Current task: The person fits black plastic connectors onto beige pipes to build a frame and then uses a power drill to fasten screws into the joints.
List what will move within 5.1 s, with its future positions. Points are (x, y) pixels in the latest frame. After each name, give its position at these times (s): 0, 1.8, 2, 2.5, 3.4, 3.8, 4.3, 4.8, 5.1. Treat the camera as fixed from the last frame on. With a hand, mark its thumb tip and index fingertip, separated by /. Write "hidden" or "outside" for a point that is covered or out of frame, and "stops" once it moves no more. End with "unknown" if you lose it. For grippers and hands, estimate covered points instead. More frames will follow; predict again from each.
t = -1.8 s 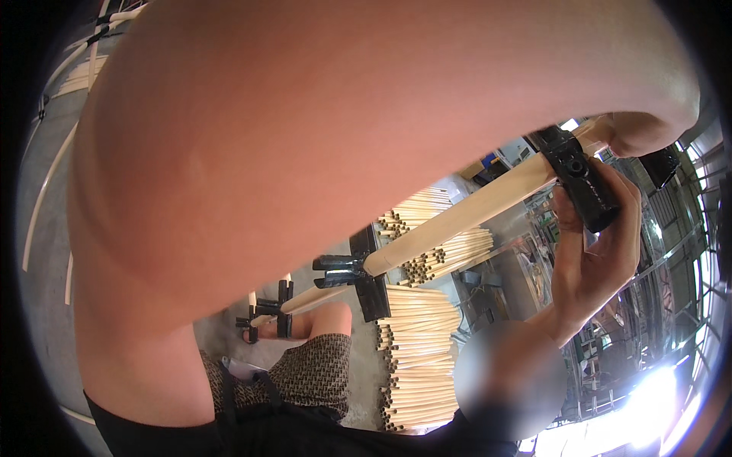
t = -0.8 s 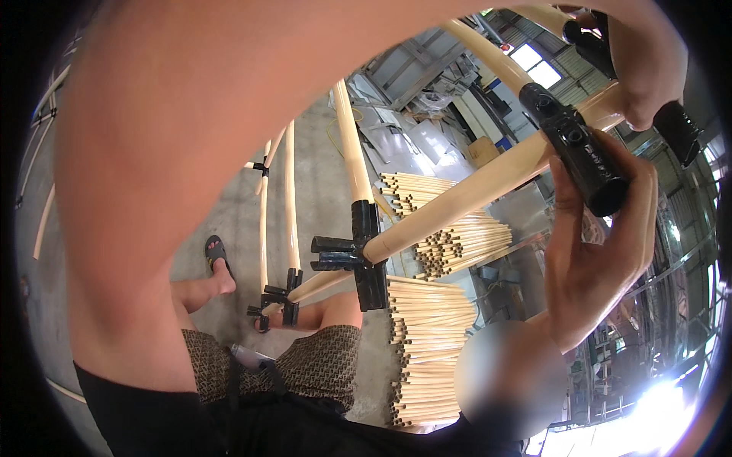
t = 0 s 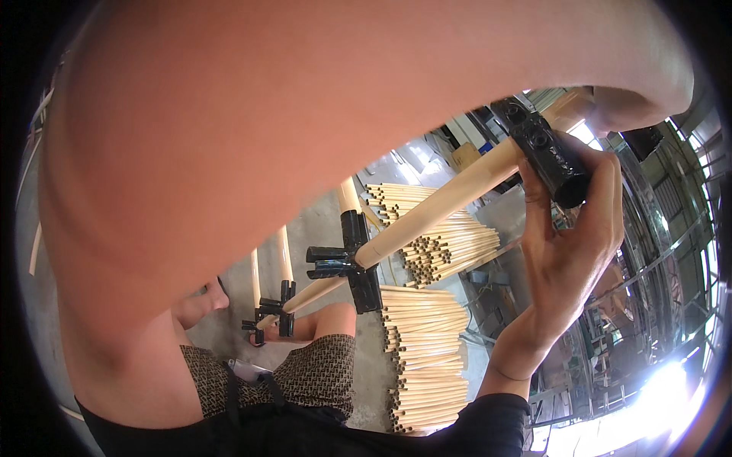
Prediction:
black plastic pipe connector: hidden (585, 105) (586, 108) (586, 96) (587, 96) (587, 94) (584, 89) (593, 93) (589, 87)
right hand: (533, 164)/(564, 148) (523, 158)/(565, 146) (522, 156)/(574, 135) (525, 151)/(621, 135) (521, 142)/(637, 151) (518, 142)/(644, 165) (517, 142)/(610, 129) (521, 166)/(573, 163) (529, 146)/(599, 109)

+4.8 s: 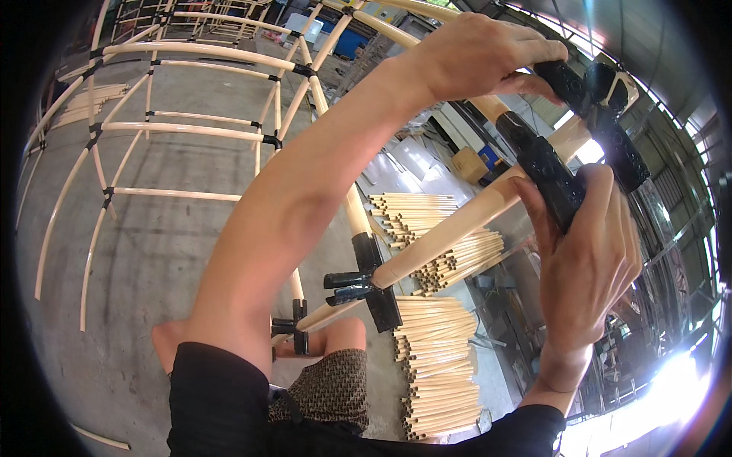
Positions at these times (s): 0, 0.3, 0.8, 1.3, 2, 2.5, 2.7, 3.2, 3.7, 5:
black plastic pipe connector: (597, 109) (594, 102) (597, 102) (593, 96) (597, 102) (591, 94) (586, 93) (585, 86) (585, 96) (556, 83)
left hand: (551, 99)/(559, 58) (549, 94)/(559, 55) (511, 96)/(543, 34) (503, 99)/(528, 33) (502, 106)/(535, 38) (518, 112)/(541, 50) (512, 116)/(541, 57) (518, 104)/(533, 34) (509, 103)/(537, 40) (446, 74)/(473, 16)
right hand: (528, 189)/(579, 184) (536, 170)/(606, 134) (536, 164)/(596, 176) (539, 162)/(595, 180) (529, 193)/(581, 171) (545, 170)/(584, 161) (546, 166)/(583, 160) (539, 159)/(577, 146) (535, 159)/(572, 147) (561, 58)/(564, 45)

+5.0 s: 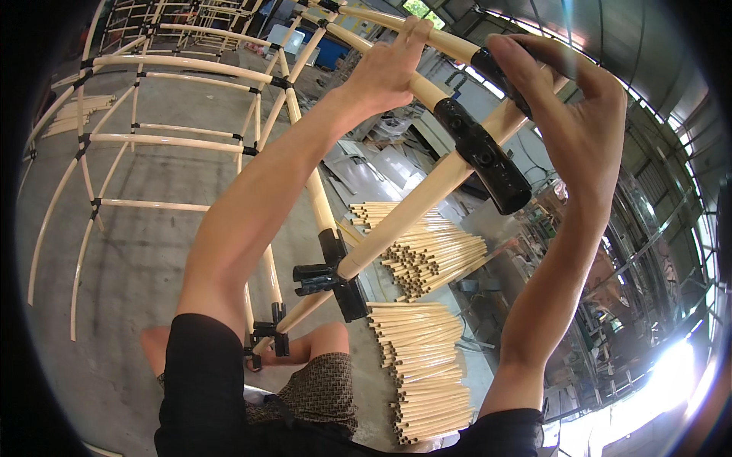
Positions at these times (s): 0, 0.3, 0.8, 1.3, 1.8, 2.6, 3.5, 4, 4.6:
black plastic pipe connector: (499, 75) (507, 78) (522, 82) (511, 81) (488, 70) (512, 77) (528, 88) (503, 86) (496, 77)
left hand: (409, 80)/(432, 22) (413, 78)/(429, 18) (421, 80)/(431, 20) (423, 86)/(433, 17) (417, 75)/(427, 17) (453, 63)/(450, 57) (463, 83)/(490, 40) (472, 78)/(537, 17) (472, 70)/(532, 34)
right hand: (498, 49)/(508, 38) (506, 52)/(521, 48) (518, 49)/(531, 40) (502, 45)/(517, 42) (469, 44)/(500, 36) (563, 31)/(544, 27) (575, 116)/(546, 78) (382, 154)/(374, 178) (367, 158)/(365, 182)

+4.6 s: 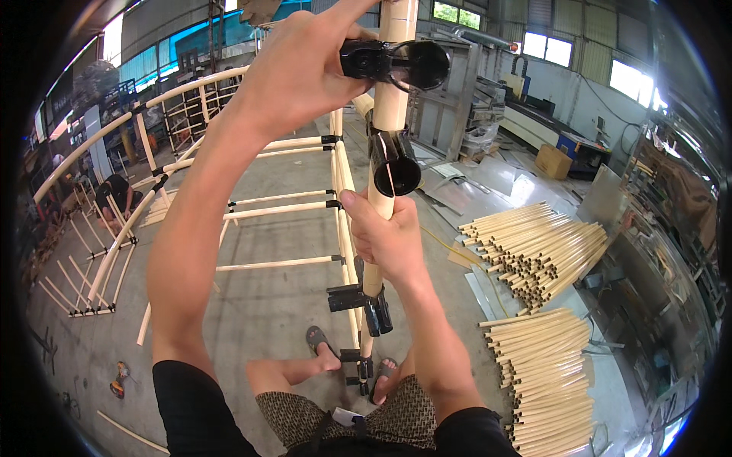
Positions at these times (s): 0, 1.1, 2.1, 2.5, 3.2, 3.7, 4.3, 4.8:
black plastic pipe connector: (395, 63) (394, 71) (383, 63) (439, 64) (444, 60) (446, 28) (458, 24) (426, 32)
left hand: (376, 73)/outside (359, 84)/(399, 13) (356, 79)/(385, 20) (383, 60)/(384, 36) (398, 77)/(395, 54) (387, 47)/(387, 47) (404, 50)/(403, 47) (353, 182)/(348, 188)
right hand: (342, 195)/(356, 215) (381, 239)/(384, 236) (341, 223)/(349, 234) (357, 247)/(370, 261) (445, 212)/(507, 149) outside outside (393, 295)/(419, 255)

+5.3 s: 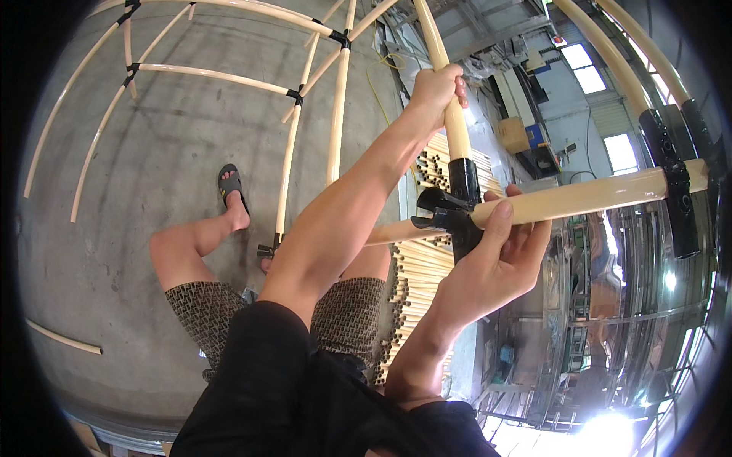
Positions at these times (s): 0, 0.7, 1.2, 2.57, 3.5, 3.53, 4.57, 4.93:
black smartphone: hidden hidden hidden hidden (296, 455) (296, 455) (283, 451) outside
left hand: (464, 71)/(461, 74) (333, 148)/(315, 151) (339, 186)/(335, 188) (302, 178)/(293, 164) (284, 150)/(268, 150) (283, 150)/(267, 150) (311, 128)/(300, 123) (320, 131)/(312, 124)
right hand: (507, 206)/(537, 195) (367, 260)/(396, 244) (321, 229)/(333, 217) (378, 402)/(380, 403) (298, 415)/(284, 422) (294, 413)/(284, 421) (258, 444)/outside outside

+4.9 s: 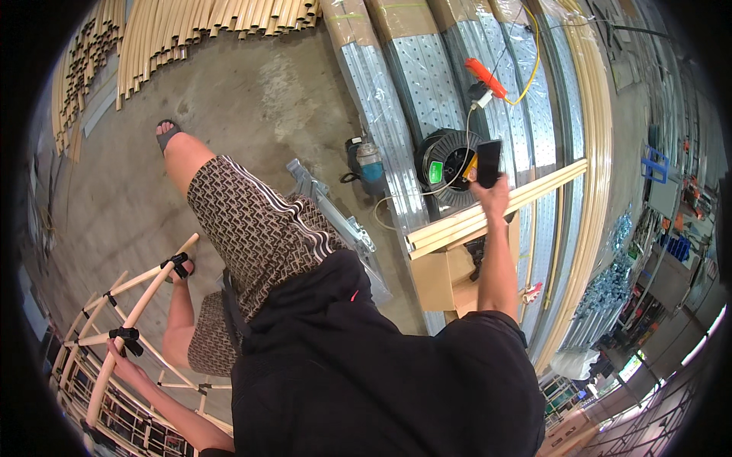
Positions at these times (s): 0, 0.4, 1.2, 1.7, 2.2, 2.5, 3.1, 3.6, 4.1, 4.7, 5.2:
teal and black cordless drill: (366, 160) (366, 160) (366, 160) (371, 158) hidden hidden hidden hidden (82, 162) hidden hidden
black smartphone: (488, 163) (548, 158) (440, 155) hidden hidden hidden hidden hidden hidden hidden hidden
left hand: (108, 342)/(110, 338) (106, 338)/(106, 335) (111, 342)/(112, 337) (120, 333)/(118, 329) (136, 329)/(133, 325) (142, 324)/(137, 322) (151, 427)/(151, 424) unknown
right hand: (476, 183)/(499, 173) (543, 179)/(563, 162) (433, 171)/(451, 163) (379, 172)/(399, 160) (341, 125)/(349, 112) (256, 88)/(263, 69) (129, 177)/(126, 165) (127, 195)/(126, 191) (82, 161)/(78, 160) unknown

